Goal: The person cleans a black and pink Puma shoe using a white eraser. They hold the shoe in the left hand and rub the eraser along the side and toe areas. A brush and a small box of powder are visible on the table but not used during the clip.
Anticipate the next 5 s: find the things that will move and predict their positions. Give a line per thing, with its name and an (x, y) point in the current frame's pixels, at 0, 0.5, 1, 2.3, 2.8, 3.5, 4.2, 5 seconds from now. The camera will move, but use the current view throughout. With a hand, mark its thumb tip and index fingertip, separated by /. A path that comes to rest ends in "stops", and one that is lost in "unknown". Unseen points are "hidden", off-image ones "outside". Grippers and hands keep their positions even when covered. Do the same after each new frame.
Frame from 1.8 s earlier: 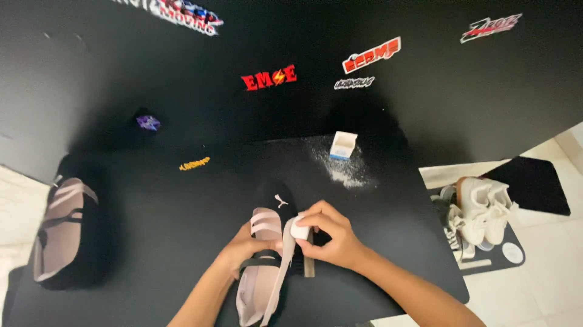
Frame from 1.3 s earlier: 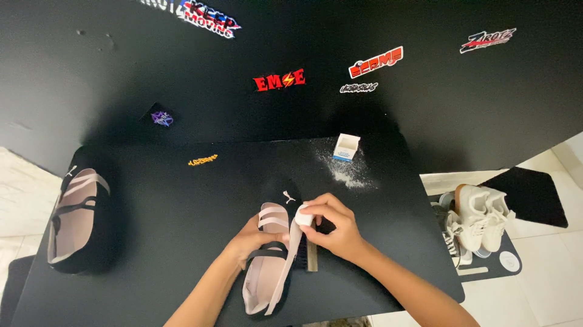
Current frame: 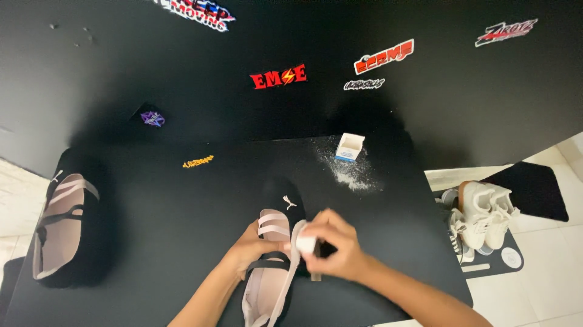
white eraser block: (306, 242) (309, 236) (304, 252) (306, 245) (305, 254) (302, 268) (309, 249) (312, 244)
left hand: (290, 246)/(282, 226) (290, 244)/(280, 224) (291, 245)/(285, 227) (291, 256)/(286, 227) stops
right hand: (304, 246)/(303, 234) (302, 251)/(304, 238) (301, 255)/(300, 245) (301, 253)/(302, 241) (299, 263)/(300, 251) (298, 272)/(301, 261) (302, 260)/(304, 247) (307, 248)/(310, 237)

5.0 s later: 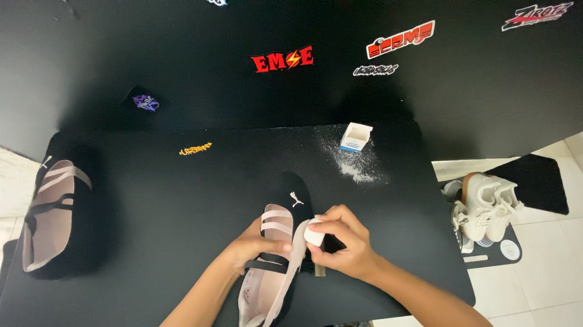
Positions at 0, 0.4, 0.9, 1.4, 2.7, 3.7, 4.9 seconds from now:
white eraser block: (314, 234) (313, 238) (309, 253) (316, 231) (316, 230) (316, 230) (301, 275)
right hand: (309, 238)/(312, 228) (309, 242)/(311, 231) (305, 257)/(306, 245) (310, 240)/(311, 228) (310, 239)/(311, 227) (309, 240)/(311, 228) (298, 278)/(300, 265)

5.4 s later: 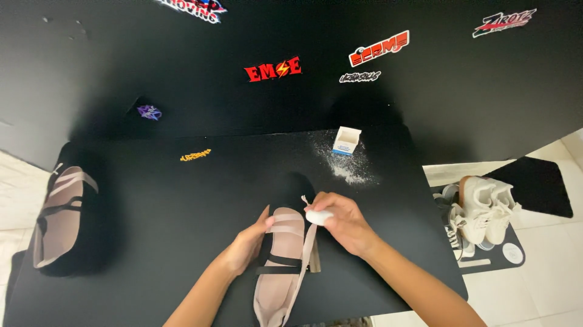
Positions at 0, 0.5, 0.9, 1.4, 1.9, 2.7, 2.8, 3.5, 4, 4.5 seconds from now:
black and pink Puma shoe: (282, 254) (281, 256) (282, 262) (284, 262) (284, 261) (286, 261) (287, 260) (296, 262) stops
white eraser block: (318, 216) (314, 219) (311, 230) (308, 232) (310, 231) (320, 247) (319, 243) (321, 274) (326, 249) (324, 255)
left hand: (271, 218)/(270, 208) (273, 322)/(259, 309) (310, 313)/(297, 256) (298, 307)/(303, 291) (299, 290)/(306, 259) (298, 284)/(315, 268) (298, 283)/(316, 268) (297, 274)/(316, 247) (302, 271)/(323, 243) (299, 273)/(323, 250)
right hand: (328, 218)/(318, 211) (316, 226)/(308, 212) (310, 239)/(305, 222) (307, 242)/(304, 222) (310, 242)/(306, 221) (316, 257)/(319, 245) (315, 255)/(319, 242) (318, 272)/(320, 263) (321, 261)/(323, 249) (319, 266)/(320, 256)

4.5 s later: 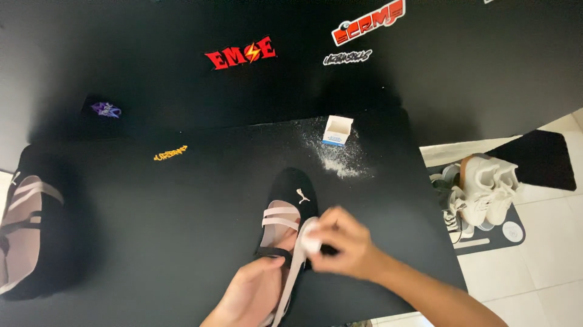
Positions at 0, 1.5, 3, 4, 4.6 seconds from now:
white eraser block: (312, 239) (315, 237) (305, 264) (310, 248) (300, 268)
left hand: (284, 260)/(311, 234) (295, 264)/(301, 247) (294, 260)/(294, 253) (291, 256)/(296, 248) (262, 259)/(282, 236)
right hand: (307, 251)/(307, 241) (309, 244)/(311, 232) (303, 266)/(305, 259) (305, 255)/(309, 247) (298, 270)/(301, 262)

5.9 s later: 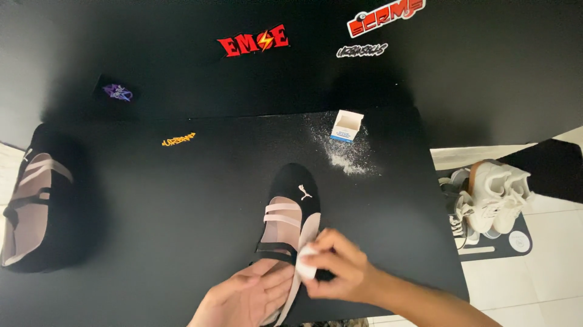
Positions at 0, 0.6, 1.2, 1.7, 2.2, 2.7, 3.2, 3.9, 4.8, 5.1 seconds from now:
black and pink Puma shoe: (281, 243) (290, 242) (296, 241) (270, 244) (299, 244) (292, 248) (289, 242) (288, 240) (290, 241) (291, 244)
white eraser block: (307, 263) (320, 250) (329, 248) (322, 225) (335, 248) (318, 275) (321, 252) (317, 256) (327, 228) (315, 267)
left hand: (258, 276)/(285, 264) (271, 277)/(274, 265) (267, 277)/(269, 270) (218, 291)/(267, 247) (285, 285)/(297, 240) (288, 284)/(294, 230) (278, 275)/(281, 227) (283, 275)/(298, 248) (289, 279)/(312, 248) (294, 274)/(321, 255)
right hand: (302, 269)/(306, 258) (314, 260)/(315, 249) (324, 260)/(329, 250) (326, 224)/(325, 215) (327, 257)/(330, 247) (314, 281)/(316, 269) (312, 270)/(316, 260) (311, 262)/(314, 253) (320, 237)/(322, 224) (313, 267)/(314, 260)

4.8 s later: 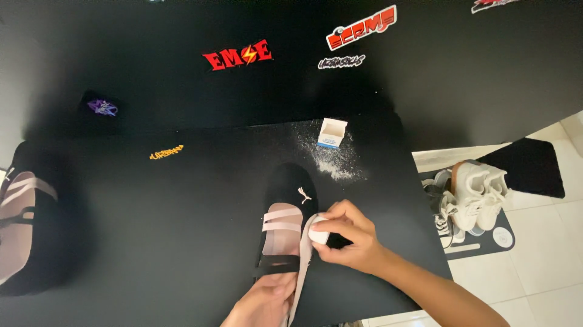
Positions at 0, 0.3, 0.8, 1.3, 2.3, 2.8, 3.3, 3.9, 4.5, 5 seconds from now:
white eraser block: (319, 231) (309, 269) (318, 234) (313, 258) (316, 229) (304, 279) (315, 230) (304, 261) (299, 283) (312, 235)
left hand: (284, 283)/(305, 251) (289, 277)/(315, 257) (288, 278)/(317, 262) (279, 280)/(302, 255) (285, 275)/(308, 252) (282, 274)/(307, 253) (280, 275)/(306, 255) (279, 272)/(307, 257) (277, 270)/(310, 261) (279, 272)/(306, 249)
right hand: (313, 239)/(314, 227) (307, 269)/(307, 262) (312, 248)/(313, 237) (307, 266)/(309, 257) (308, 245)/(311, 234) (302, 284)/(303, 265) (305, 248)/(308, 234) (300, 272)/(300, 259) (297, 290)/(296, 274) (305, 254)/(305, 240)

